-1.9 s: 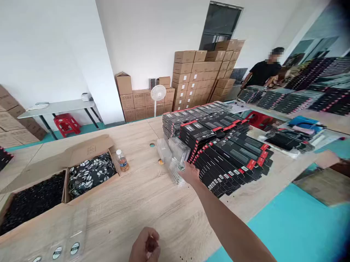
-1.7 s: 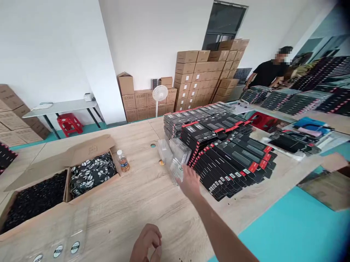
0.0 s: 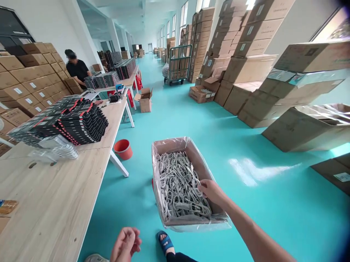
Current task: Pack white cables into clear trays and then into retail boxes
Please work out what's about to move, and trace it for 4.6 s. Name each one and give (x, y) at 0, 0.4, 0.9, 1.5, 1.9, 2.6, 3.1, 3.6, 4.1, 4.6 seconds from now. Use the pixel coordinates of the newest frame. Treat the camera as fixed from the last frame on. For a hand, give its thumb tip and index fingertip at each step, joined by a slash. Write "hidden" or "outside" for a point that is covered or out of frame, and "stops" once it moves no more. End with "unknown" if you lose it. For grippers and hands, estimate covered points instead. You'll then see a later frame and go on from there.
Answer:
coiled white cable: (197, 183) (140, 203) (73, 257) outside outside outside (32, 258) outside (57, 201) (35, 180)
clear plastic tray with round sticker: hidden hidden outside outside outside outside outside outside (56, 221) (30, 196)
right hand: (197, 187)/(198, 191) (138, 207)/(141, 212) (64, 260)/(84, 259) outside outside outside (17, 258)/(24, 259) outside (49, 203)/(57, 204) (23, 182)/(34, 185)

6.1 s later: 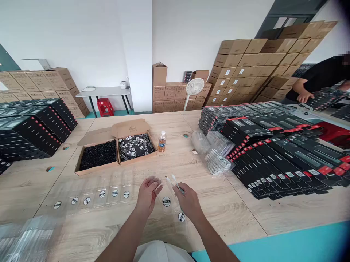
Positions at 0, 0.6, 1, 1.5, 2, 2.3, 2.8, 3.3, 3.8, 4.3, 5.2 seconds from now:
coiled white cable: (176, 186) (168, 199) (168, 201) (167, 196) (167, 198) (168, 198) (163, 194) (162, 195) (164, 204) (165, 200) (168, 197)
clear plastic tray with round sticker: (164, 195) (165, 197) (165, 200) (165, 196) (166, 198) (166, 198) (163, 194) (162, 195) (164, 204) (165, 200) (168, 197)
left hand: (157, 181)/(154, 178) (161, 180)/(159, 181) (159, 180)/(156, 182) (162, 179)/(158, 176) (161, 179)/(159, 177) (163, 181)/(161, 178) (157, 176)/(155, 178) (156, 176)/(155, 179) (162, 182)/(161, 183) (161, 179)/(160, 180) (166, 185)/(164, 178)
right hand: (175, 186)/(175, 191) (162, 189)/(165, 198) (162, 194)/(165, 201) (169, 187)/(166, 190) (167, 187)/(167, 193) (166, 187)/(165, 192) (170, 199)/(167, 192) (171, 198)/(171, 189) (168, 197)/(166, 190) (165, 195)/(164, 187) (166, 210)/(173, 180)

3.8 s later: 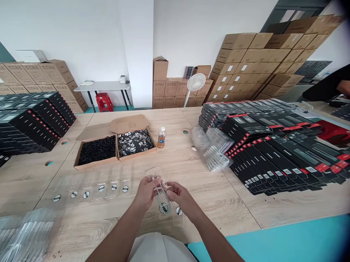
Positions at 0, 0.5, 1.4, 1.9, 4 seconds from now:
coiled white cable: (162, 198) (163, 194) (167, 191) (167, 198) (199, 195)
clear plastic tray with round sticker: (162, 198) (163, 195) (166, 191) (166, 196) (198, 196)
right hand: (167, 191)/(165, 185) (163, 190)/(162, 182) (165, 204)/(172, 176) (166, 209)/(170, 182) unknown

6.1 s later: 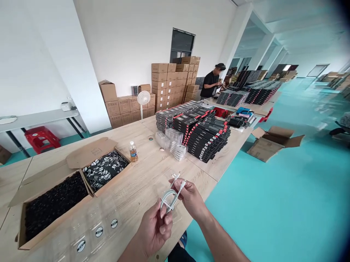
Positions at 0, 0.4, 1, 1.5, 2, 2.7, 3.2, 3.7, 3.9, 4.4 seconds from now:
clear plastic tray with round sticker: (169, 203) (169, 203) (169, 203) (169, 203) (164, 203) (153, 206) (155, 216) (157, 213) (157, 213) (159, 215)
coiled white cable: (171, 198) (170, 195) (171, 204) (183, 188) (174, 201) (175, 202) (169, 211) (173, 207) (171, 212) (162, 218)
left hand: (160, 197)/(161, 216) (162, 196)/(162, 210) (164, 201)/(165, 215) (160, 208)/(167, 209) (160, 202)/(150, 197) (153, 197)/(142, 183) (154, 200)/(155, 195) (154, 199)/(151, 191) (153, 199)/(141, 187) (152, 196)/(151, 198)
right hand: (176, 181)/(172, 188) (175, 196)/(176, 207) (173, 187)/(172, 189) (179, 187)/(177, 186) (176, 205)/(174, 203) (172, 191)/(172, 198) (165, 200)/(167, 212) (167, 203)/(170, 208) (163, 203)/(167, 208) (153, 208)/(157, 212)

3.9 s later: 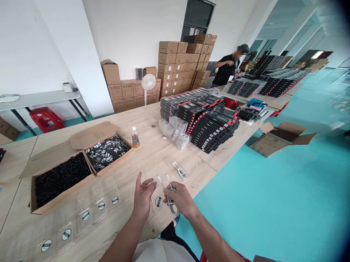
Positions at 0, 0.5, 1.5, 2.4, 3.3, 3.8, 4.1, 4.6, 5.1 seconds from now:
clear plastic tray with round sticker: (156, 196) (158, 198) (157, 196) (156, 194) (156, 193) (156, 192) (155, 192) (155, 198) (158, 204)
coiled white cable: (171, 196) (161, 201) (160, 195) (161, 194) (158, 193) (157, 192) (156, 193) (156, 199) (159, 206)
left hand: (154, 183)/(142, 172) (153, 181)/(151, 182) (155, 181)/(152, 181) (154, 178)/(152, 173) (153, 176)/(151, 179) (149, 175)/(148, 179) (146, 174)/(146, 179) (151, 179)/(149, 182) (157, 183)/(155, 186)
right hand: (163, 188)/(167, 193) (153, 192)/(156, 195) (157, 191)/(160, 196) (160, 181)/(157, 187) (165, 196)/(159, 190) (166, 193)/(164, 197) (164, 192)/(162, 186) (160, 200)/(161, 196) (158, 196)/(157, 193)

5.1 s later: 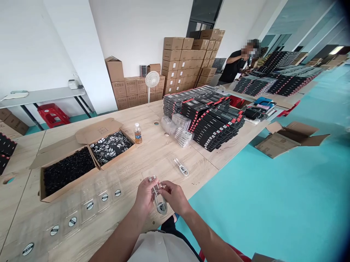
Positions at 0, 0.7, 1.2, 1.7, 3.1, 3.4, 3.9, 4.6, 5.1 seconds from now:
clear plastic tray with round sticker: (159, 196) (161, 194) (161, 195) (162, 214) (165, 212) (165, 211) (166, 201) (174, 182) (188, 177)
coiled white cable: (160, 199) (161, 194) (162, 196) (161, 216) (164, 214) (164, 212) (165, 202) (175, 183) (188, 177)
left hand: (158, 177)/(156, 180) (160, 182)/(158, 176) (161, 178)/(161, 177) (168, 199)/(166, 196) (174, 210)/(171, 198) (172, 206)/(172, 196) (169, 193)/(170, 185) (170, 172)/(169, 169) (186, 163)/(183, 164)
right hand: (159, 189)/(158, 186) (159, 197)/(160, 182) (159, 201)/(161, 185) (167, 201)/(162, 191) (172, 193)/(172, 196) (172, 190)/(170, 189) (175, 185)/(173, 176) (174, 195)/(178, 174) (187, 163)/(184, 157)

